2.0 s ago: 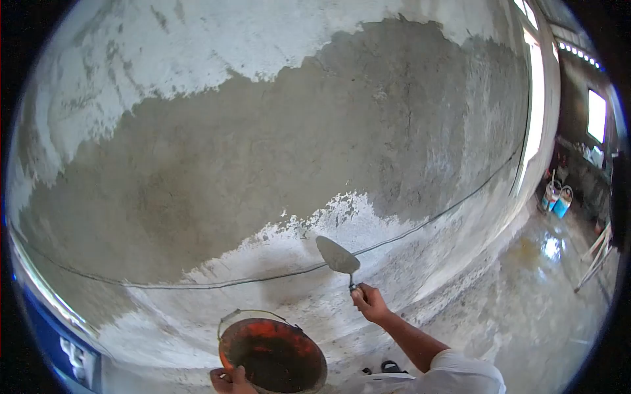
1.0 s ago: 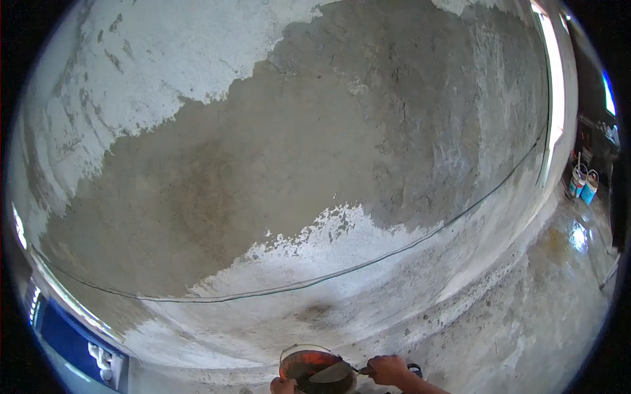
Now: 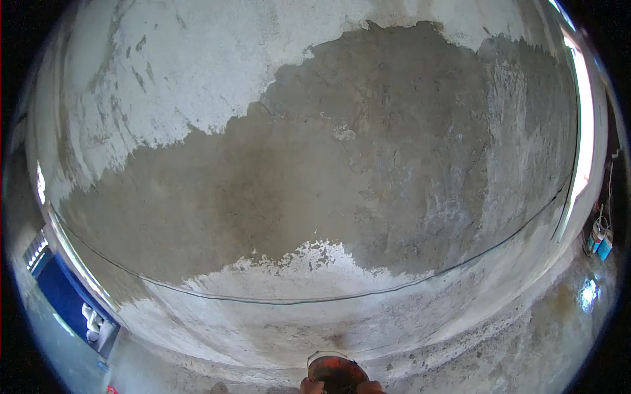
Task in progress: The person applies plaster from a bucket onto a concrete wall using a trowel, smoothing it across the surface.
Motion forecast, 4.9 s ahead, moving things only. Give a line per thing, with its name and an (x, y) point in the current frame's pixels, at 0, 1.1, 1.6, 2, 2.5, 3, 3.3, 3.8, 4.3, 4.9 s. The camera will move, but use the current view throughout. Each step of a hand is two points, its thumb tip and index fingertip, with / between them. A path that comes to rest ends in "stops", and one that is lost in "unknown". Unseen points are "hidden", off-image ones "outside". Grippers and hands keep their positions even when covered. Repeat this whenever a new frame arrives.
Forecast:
orange plaster bucket: (337, 376) (278, 393) (267, 373) (286, 357) (285, 353) (269, 344) (254, 343) (249, 349) (244, 358) (245, 362)
pointed metal trowel: (342, 387) (287, 386) (270, 373) (274, 354) (286, 361) (301, 338) (295, 333) (332, 273) (332, 261) (320, 269)
left hand: (322, 383)/(317, 381) (255, 385)/(255, 377) (241, 373)/(233, 371) (257, 361)/(250, 358) (253, 356)/(244, 356) (233, 354)/(221, 352) (218, 352)/(206, 350) (213, 352)/(200, 349) (209, 362)/(197, 360) (209, 366)/(199, 364)
right hand: (357, 393)/(357, 390) outside (309, 382)/(309, 374) (309, 365)/(307, 353) (331, 363)/(324, 353) (347, 354)/(347, 338) (340, 352)/(341, 337) (340, 324)/(341, 323) (345, 301)/(338, 308) (340, 300)/(342, 312)

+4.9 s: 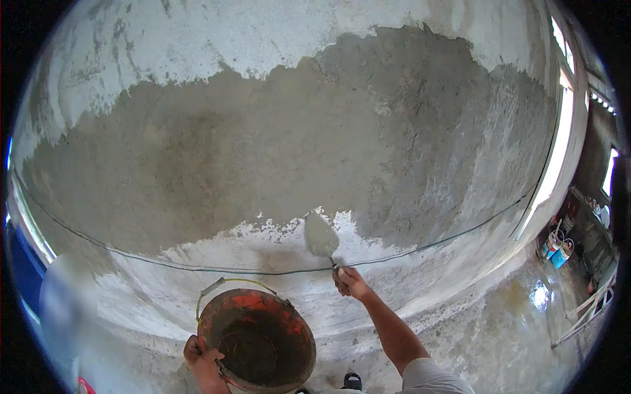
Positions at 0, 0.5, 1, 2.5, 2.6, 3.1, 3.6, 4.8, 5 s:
orange plaster bucket: (256, 341) (260, 337) (263, 335) (227, 340) (223, 342) (217, 347) (230, 345) (271, 326) (266, 326)
pointed metal trowel: (320, 236) (348, 241) (317, 226) (253, 353) (245, 355) (225, 364) (256, 345) (337, 221) (348, 224)
left hand: (216, 352)/(204, 351) (220, 348)/(207, 349) (222, 348)/(207, 349) (203, 351)/(192, 350) (201, 354)/(190, 353) (202, 354)/(192, 357) (205, 353)/(196, 353) (237, 345)/(226, 347) (233, 346)/(222, 347)
right hand: (342, 268)/(342, 280) (358, 273)/(356, 285) (335, 259)/(338, 271) (294, 343)/(291, 337) (283, 340)/(278, 338) (255, 365)/(254, 360) (297, 365)/(298, 348) (372, 249)/(374, 246) (374, 252)/(378, 255)

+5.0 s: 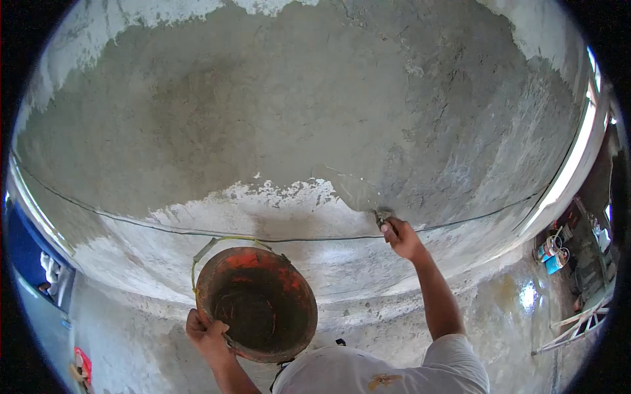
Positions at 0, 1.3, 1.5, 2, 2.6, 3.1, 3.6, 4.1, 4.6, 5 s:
orange plaster bucket: (256, 304) (246, 308) (253, 308) (248, 315) (239, 316) (246, 318) (234, 322) (210, 329) (208, 332) (223, 334)
pointed metal trowel: (357, 193) (362, 216) (357, 199) (350, 187) (333, 185) (322, 249) (265, 336) (232, 343) (214, 343) (233, 344)
left hand: (220, 327)/(207, 327) (210, 321)/(196, 321) (215, 323)/(201, 322) (212, 329)/(199, 329) (208, 334)/(192, 331) (211, 329)/(195, 327) (205, 331)/(188, 329) (185, 338)/(174, 337) (185, 343)/(173, 343) (197, 344)/(185, 343)
right hand: (383, 228)/(386, 232) (370, 255)/(366, 268) (364, 239)/(358, 254) (359, 234)/(354, 248) (342, 229)/(342, 241) (334, 288)/(343, 285) (302, 344)/(307, 339) (279, 360)/(270, 349) (255, 356)/(246, 340) (271, 354)/(253, 335)

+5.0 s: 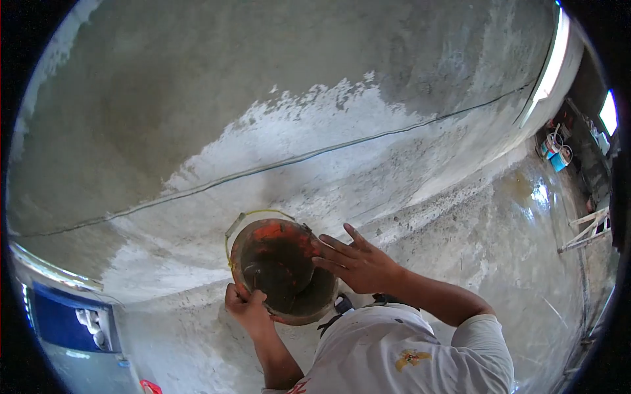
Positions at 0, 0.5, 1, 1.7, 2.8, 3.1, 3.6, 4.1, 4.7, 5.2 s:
orange plaster bucket: (284, 271) (335, 258) (353, 240) (285, 259) (259, 253) (286, 233) (355, 178) (357, 191) (320, 223) (304, 233)
pointed metal trowel: (299, 278) (353, 270) (369, 254) (292, 270) (271, 250) (316, 218) (390, 121) (388, 109) (351, 131) (352, 136)
left hand: (260, 295)/(248, 300) (311, 287)/(300, 294) (331, 266)/(324, 270) (263, 279)/(253, 285) (234, 276)/(224, 280) (254, 258)/(240, 264) (318, 215)/(304, 218) (331, 227)/(317, 233) (286, 262)/(270, 269) (275, 270)/(257, 274)
right hand: (341, 272)/(318, 257) (429, 212)/(429, 195) (390, 227)/(378, 206) (335, 247)/(323, 237) (321, 251)/(313, 238) (366, 224)/(366, 206) (424, 154)/(422, 154) (410, 139)/(409, 150) (381, 154)/(385, 165) (379, 159)/(385, 170)

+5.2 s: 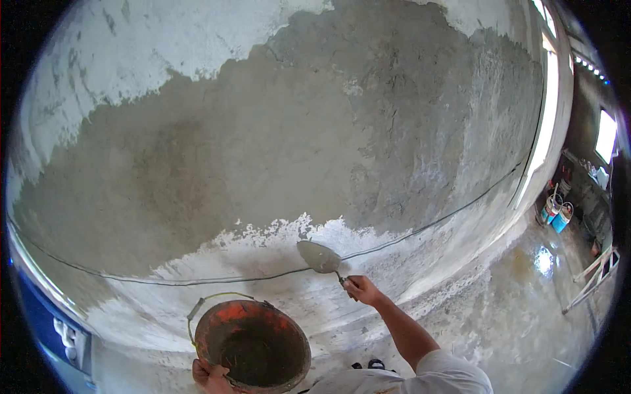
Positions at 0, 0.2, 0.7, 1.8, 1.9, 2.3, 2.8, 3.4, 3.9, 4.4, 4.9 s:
orange plaster bucket: (252, 347) (257, 347) (280, 340) (331, 322) (331, 322) (322, 329) (267, 365) (241, 380) (237, 361) (223, 363) (229, 359)
pointed metal trowel: (320, 257) (342, 220) (355, 262) (329, 315) (328, 320) (312, 343) (274, 353) (268, 359) (265, 245) (275, 245) (264, 250)
left hand: (223, 369)/(210, 368) (226, 369)/(212, 369) (247, 363)/(232, 361) (311, 351)/(306, 357) (311, 353)/(306, 357) (299, 361)/(292, 365) (243, 387)/(234, 392) (214, 386)/(203, 390) (213, 376)/(201, 381) (206, 381)/(196, 385) (209, 378)/(199, 380)
right hand: (344, 280)/(350, 290) (357, 260)/(356, 272) (374, 290)/(376, 297) (363, 303)/(358, 298) (362, 310)/(357, 306) (350, 339)/(343, 331) (318, 367)/(316, 353) (308, 378)/(311, 365) (287, 284)/(296, 290) (293, 277)/(300, 290) (286, 276)/(296, 288)

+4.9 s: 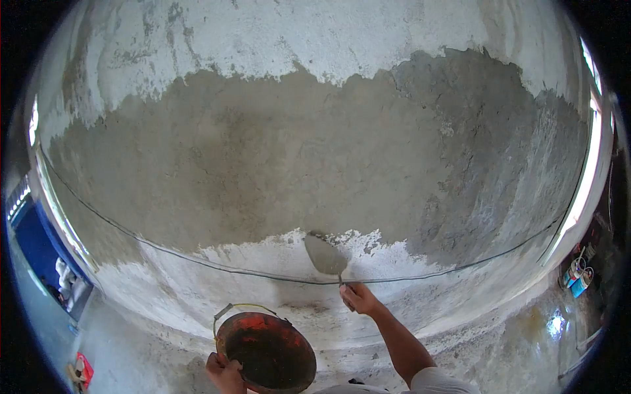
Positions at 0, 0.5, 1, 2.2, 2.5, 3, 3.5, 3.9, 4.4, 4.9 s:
orange plaster bucket: (266, 353) (267, 352) (267, 364) (327, 356) (332, 355) (356, 339) (331, 348) (301, 346) (296, 347) (287, 351)
pointed metal trowel: (326, 256) (320, 243) (338, 275) (320, 378) (340, 348) (389, 307) (387, 245) (406, 253) (367, 264) (370, 268)
left hand: (238, 367)/(226, 367) (239, 366)/(226, 367) (236, 375)/(224, 375) (306, 372)/(299, 376) (302, 371)/(293, 375) (323, 363)/(309, 365) (295, 366)/(281, 367) (273, 367)/(254, 364) (265, 366)/(248, 366) (260, 370)/(243, 369)
right hand: (342, 284)/(347, 297) (334, 278)/(339, 292) (348, 309)/(354, 320) (350, 377)/(348, 370) (379, 367)/(377, 354) (425, 323)/(427, 308) (404, 277)/(403, 287) (407, 282)/(402, 293) (378, 289)/(383, 300) (381, 294)/(386, 304)

